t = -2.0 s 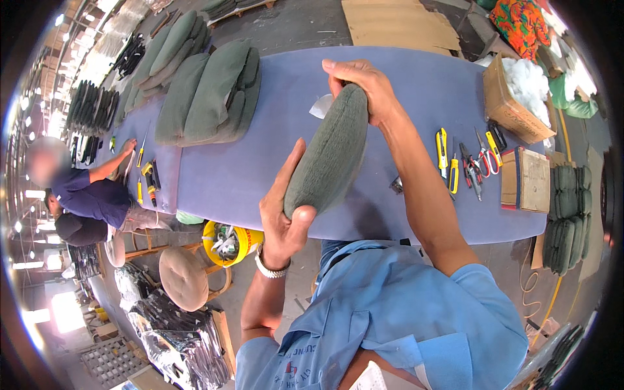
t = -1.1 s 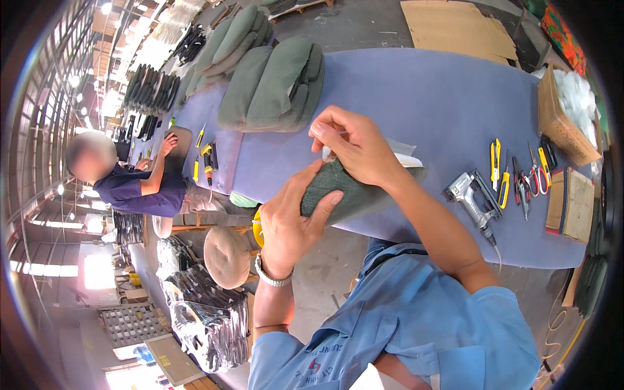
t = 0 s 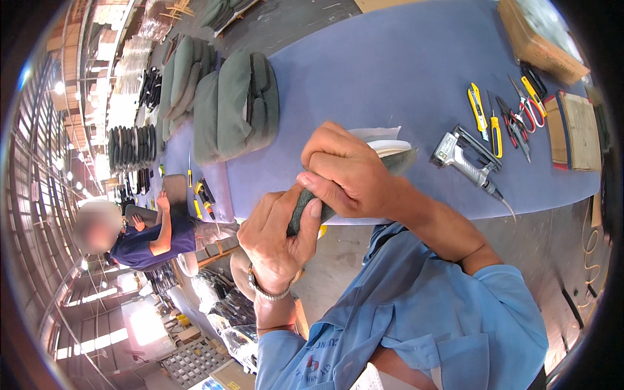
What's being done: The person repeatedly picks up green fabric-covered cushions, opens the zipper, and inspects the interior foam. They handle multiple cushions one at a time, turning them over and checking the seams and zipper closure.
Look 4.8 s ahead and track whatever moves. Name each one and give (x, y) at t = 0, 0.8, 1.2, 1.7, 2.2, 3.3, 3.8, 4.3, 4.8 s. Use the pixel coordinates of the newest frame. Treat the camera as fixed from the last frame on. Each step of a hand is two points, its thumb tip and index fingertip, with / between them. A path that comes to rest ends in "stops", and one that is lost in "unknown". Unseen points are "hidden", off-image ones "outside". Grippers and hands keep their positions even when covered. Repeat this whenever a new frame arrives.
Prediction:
green fabric-covered cushion: (341, 183) (328, 164) (300, 190) (372, 209) (389, 219) (363, 148) (360, 146) (362, 148) (365, 153)
left hand: (311, 197)/(300, 182) (324, 177)/(290, 153) (299, 219)/(274, 181) (349, 201)/(341, 177) (356, 196)/(358, 170) (311, 172)/(297, 164) (303, 171)/(290, 171) (314, 194)/(306, 198) (317, 199)/(309, 202)
right hand: (301, 179)/(319, 178) (328, 96)/(345, 118) (331, 120)/(338, 146) (456, 169)/(424, 183) (485, 267)/(456, 254) (415, 241)/(417, 242) (460, 215)/(462, 213) (462, 170)/(468, 152) (449, 125)/(456, 116)

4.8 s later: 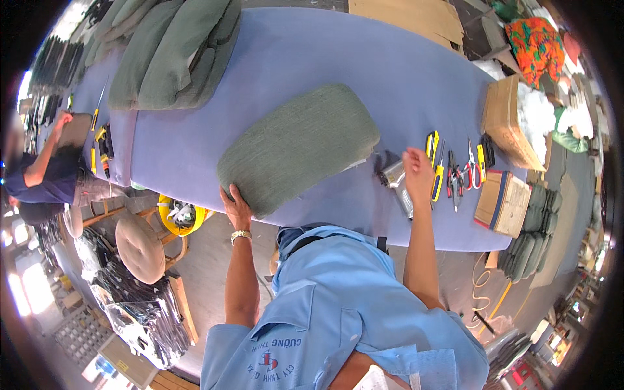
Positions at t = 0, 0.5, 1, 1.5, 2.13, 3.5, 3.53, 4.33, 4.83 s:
green fabric-covered cushion: (297, 148) (315, 168) (331, 164) (322, 176) (342, 161) (351, 177) (351, 176) (335, 187) (337, 194)
left hand: (232, 184)/(220, 183) (237, 194)/(234, 186) (233, 189)/(255, 184) (188, 183)/(236, 170) (403, 100)/(382, 90) (324, 203)/(305, 170) (321, 203)/(304, 174) (278, 151)/(260, 112) outside
right hand: (399, 156)/(407, 150) (395, 115)/(398, 107) (415, 102)/(418, 103) (429, 128)/(422, 127) (412, 91)/(404, 80) (366, 173)/(368, 142) (367, 169)/(368, 141) (387, 195)/(390, 152) (396, 188)/(400, 149)

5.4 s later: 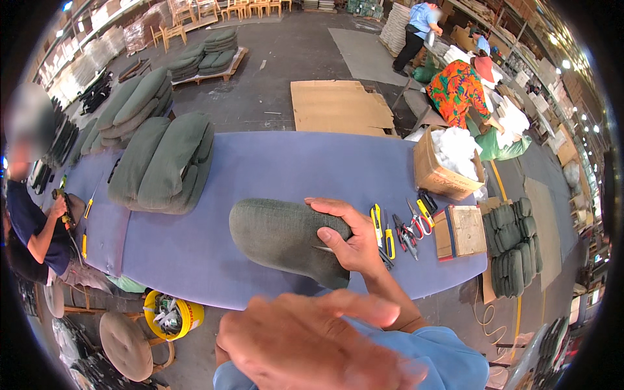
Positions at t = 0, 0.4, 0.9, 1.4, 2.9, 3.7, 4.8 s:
green fabric-covered cushion: (289, 238) (286, 240) (283, 241) (279, 241) (283, 240) (279, 246) (274, 246)
left hand: outside/(372, 381) outside/(410, 360) outside/(381, 384) outside/(389, 387) outside outside outside
right hand: (318, 230)/(316, 206) (316, 232)/(312, 208) (309, 230)/(306, 206) (306, 233)/(302, 208) (306, 239)/(306, 213) stops

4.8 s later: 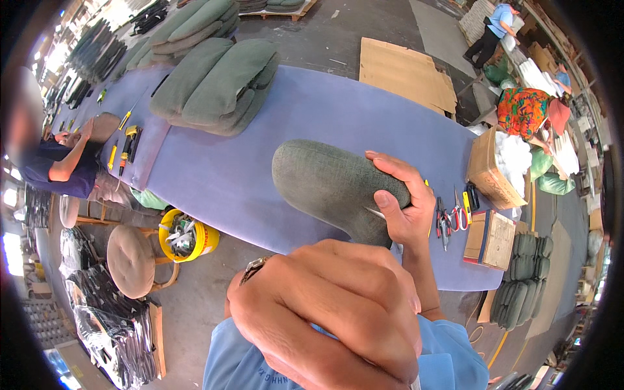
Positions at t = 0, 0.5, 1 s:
green fabric-covered cushion: (336, 187) (359, 185) (354, 188)
right hand: (371, 191)/(376, 163) (362, 194)/(373, 163) (356, 198)/(366, 166)

